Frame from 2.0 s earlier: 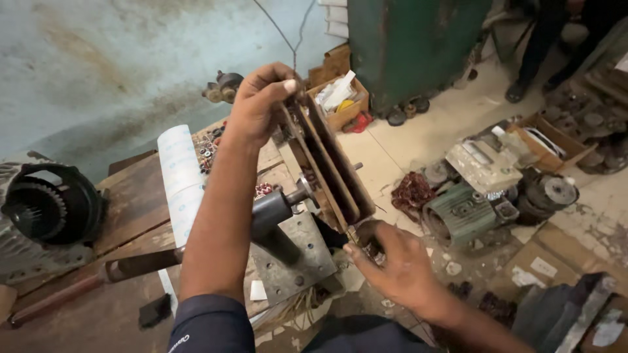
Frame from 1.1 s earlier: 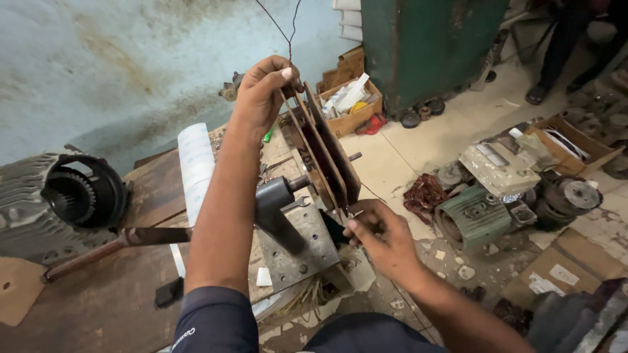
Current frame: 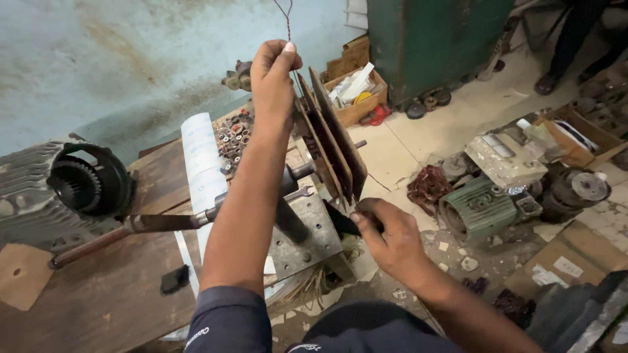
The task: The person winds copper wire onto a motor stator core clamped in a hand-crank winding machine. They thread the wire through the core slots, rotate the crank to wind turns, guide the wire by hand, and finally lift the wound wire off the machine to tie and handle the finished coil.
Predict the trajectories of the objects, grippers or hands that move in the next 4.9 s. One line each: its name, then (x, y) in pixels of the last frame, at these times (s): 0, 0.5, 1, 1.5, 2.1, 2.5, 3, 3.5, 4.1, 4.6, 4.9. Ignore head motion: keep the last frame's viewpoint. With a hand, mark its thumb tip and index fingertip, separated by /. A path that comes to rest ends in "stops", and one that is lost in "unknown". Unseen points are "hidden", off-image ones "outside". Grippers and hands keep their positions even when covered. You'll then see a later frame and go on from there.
metal crank handle with reddish grip: (132, 224) (132, 224) (132, 224) (132, 224) (132, 224) (132, 224) (134, 236) (137, 234) (135, 204) stops
copper wire strands: (351, 208) (352, 215) (355, 215) (358, 215) (361, 218) (365, 222) (366, 229) (346, 204) (344, 185) (356, 216) (357, 219)
left hand: (289, 47)/(292, 51) (287, 48)/(291, 53) (288, 48)/(291, 55) (293, 48)/(294, 54) (301, 48)/(297, 58) (304, 45)/(296, 48) (304, 73)/(299, 74) (309, 92)/(302, 103) (297, 84)/(294, 82) (291, 76)/(289, 77) (290, 76)/(289, 76)
right hand: (356, 216)/(360, 205) (361, 226)/(365, 227) (365, 225)/(365, 229) (371, 223)/(367, 218) (377, 236)/(372, 235) (388, 254)/(384, 252) (394, 277)/(390, 278) (350, 215)/(348, 207) (342, 188)/(345, 189) (360, 220)/(362, 217) (358, 223)/(363, 220)

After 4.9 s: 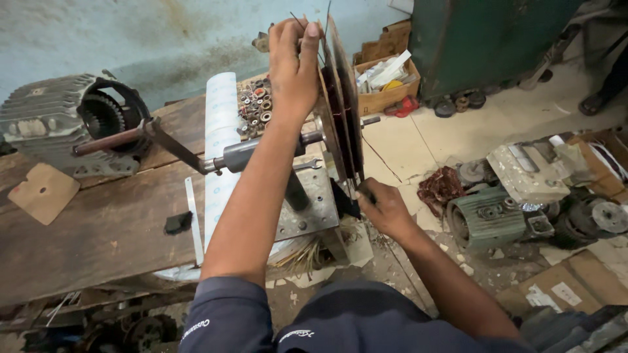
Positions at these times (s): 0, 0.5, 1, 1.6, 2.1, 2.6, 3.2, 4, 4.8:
metal crank handle with reddish grip: (150, 127) (149, 127) (138, 131) (145, 136) (151, 162) (151, 169) stops
copper wire strands: (355, 186) (356, 191) (360, 208) (362, 223) (365, 231) (363, 230) (346, 181) (354, 175) (355, 176)
left hand: (312, 30)/(312, 32) (316, 62)/(313, 29) (353, 124)/(303, 58) (343, 118)/(313, 116) (344, 153)/(339, 175) (347, 164)/(355, 170) (356, 169)/(358, 180) (359, 172)/(360, 180) (355, 171)/(355, 183)
right hand: (357, 194)/(362, 193) (359, 200)/(362, 197) (363, 215)/(367, 212) (367, 243)/(366, 228) (360, 255)/(358, 246) (363, 257)/(362, 251) (335, 152)/(304, 145) (381, 85)/(366, 76) (367, 90)/(359, 68)

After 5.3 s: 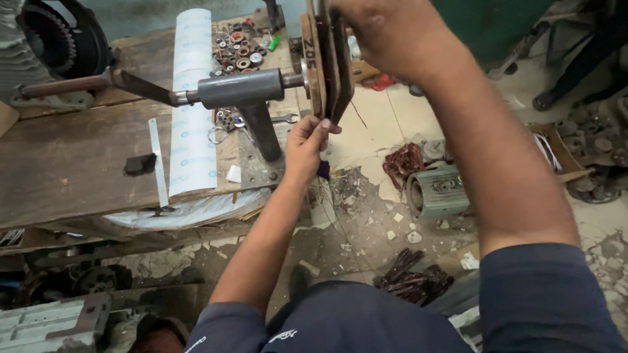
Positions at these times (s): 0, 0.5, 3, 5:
slotted wooden coil former: (327, 61) (330, 57) hidden (324, 45)
metal crank handle with reddish grip: (114, 76) (114, 76) hidden (107, 45)
copper wire strands: (329, 123) (334, 128) (335, 155) (328, 151)
left hand: (327, 122)/(331, 132) (338, 130)/(344, 137) (339, 152)/(342, 162) (336, 176)/(338, 168)
right hand: (362, 22)/(346, 14) (367, 1)/outside unknown

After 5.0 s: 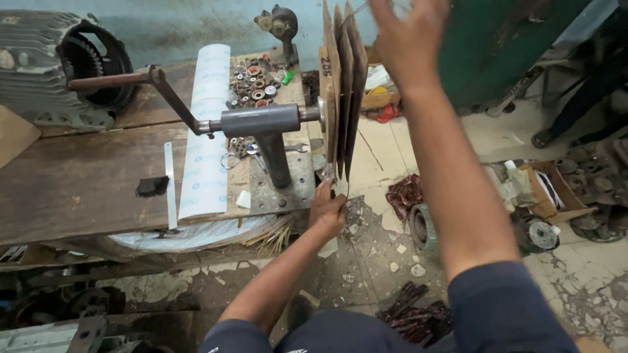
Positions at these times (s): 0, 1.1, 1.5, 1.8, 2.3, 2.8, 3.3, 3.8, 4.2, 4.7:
copper wire strands: (339, 182) (337, 172) (335, 167) (337, 161) (336, 168) (340, 171) (345, 211) (341, 168) stops
left hand: (344, 207)/(346, 199) (346, 209)/(344, 203) (346, 210)/(344, 203) (328, 178)/(330, 172) (338, 161)/(349, 154) (332, 151)/(338, 151) (328, 137)/(336, 139) (331, 137)/(338, 136) (337, 131)/(353, 123) (334, 135)/(348, 117)
right hand: (392, 13)/outside (341, 155)/(337, 155) (343, 143)/(341, 142) (343, 148)/(342, 149) (336, 163)/(334, 160) (343, 174)/(341, 174) (349, 250)/(349, 247) (343, 166)/(332, 163) (344, 158)/(337, 158) (337, 159)/(331, 160)

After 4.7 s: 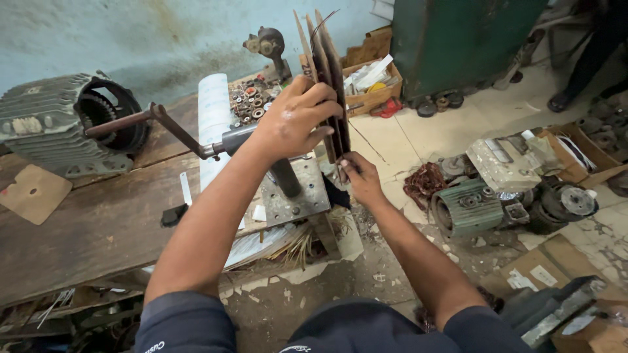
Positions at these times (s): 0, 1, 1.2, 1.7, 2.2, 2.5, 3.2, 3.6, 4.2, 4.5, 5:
slotted wooden coil former: (326, 90) (342, 125) (342, 124) (326, 96) (328, 97) (327, 95) (328, 95) (329, 95) (326, 99) (331, 95) (339, 97)
metal crank handle with reddish grip: (156, 112) (186, 167) (183, 166) (157, 111) (157, 113) (158, 114) (157, 124) (158, 124) (161, 103) (158, 101) (166, 99)
left hand: (328, 134)/(337, 114) (336, 131)/(347, 104) (334, 122)/(344, 103) (302, 26)/(304, 15) (313, 51)/(303, 44) (315, 44)/(312, 36) (302, 74)/(307, 41) (317, 112)/(311, 41) (320, 69)/(297, 24) (319, 60)/(302, 41) (190, 103)/(136, 73)
right hand: (340, 157)/(335, 160) (339, 147)/(331, 150) (338, 149)/(333, 153) (341, 163)/(337, 165) (342, 162)/(338, 165) (341, 161)/(336, 163) (338, 159)/(333, 160) (340, 168)/(335, 170) (347, 176)/(343, 177) (345, 170)/(341, 171) (346, 170)/(342, 170)

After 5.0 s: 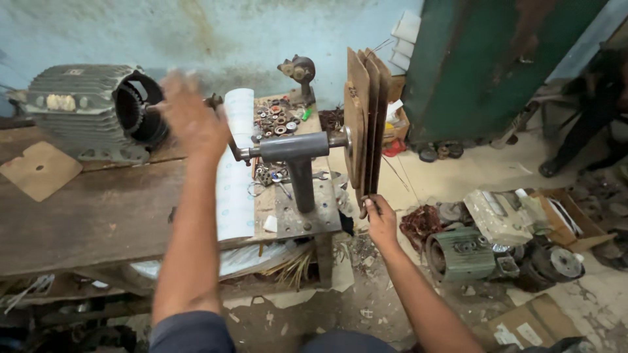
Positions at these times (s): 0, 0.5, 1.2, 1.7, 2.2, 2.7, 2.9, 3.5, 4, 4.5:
slotted wooden coil former: (366, 127) (360, 130) (354, 143) (355, 148) (355, 146) (345, 134) (346, 134) (346, 136) (348, 140) (346, 148)
metal crank handle with reddish grip: (215, 102) (218, 96) (232, 109) (241, 130) (226, 154) (246, 183) (246, 191) (244, 202) (227, 213) (203, 204)
copper wire strands: (367, 199) (368, 200) (367, 228) (370, 229) (370, 221) (361, 214) (364, 218) (368, 235) (365, 244) (364, 236)
left hand: (237, 109)/(197, 74) (218, 123)/(200, 76) (223, 140)/(223, 92) (243, 156)/(249, 114) (247, 181)/(242, 138) (252, 208)/(240, 172) (252, 211)/(242, 183) (247, 210)/(240, 196) (225, 215)/(218, 216) (189, 200)/(185, 197)
right hand: (365, 195)/(360, 194) (370, 201)/(366, 201) (370, 241)/(365, 242) (374, 246)/(371, 250) (373, 236)/(368, 237) (364, 225)/(358, 226) (365, 228)/(360, 228) (371, 247)/(366, 249) (367, 258)/(362, 259) (366, 250)/(361, 251)

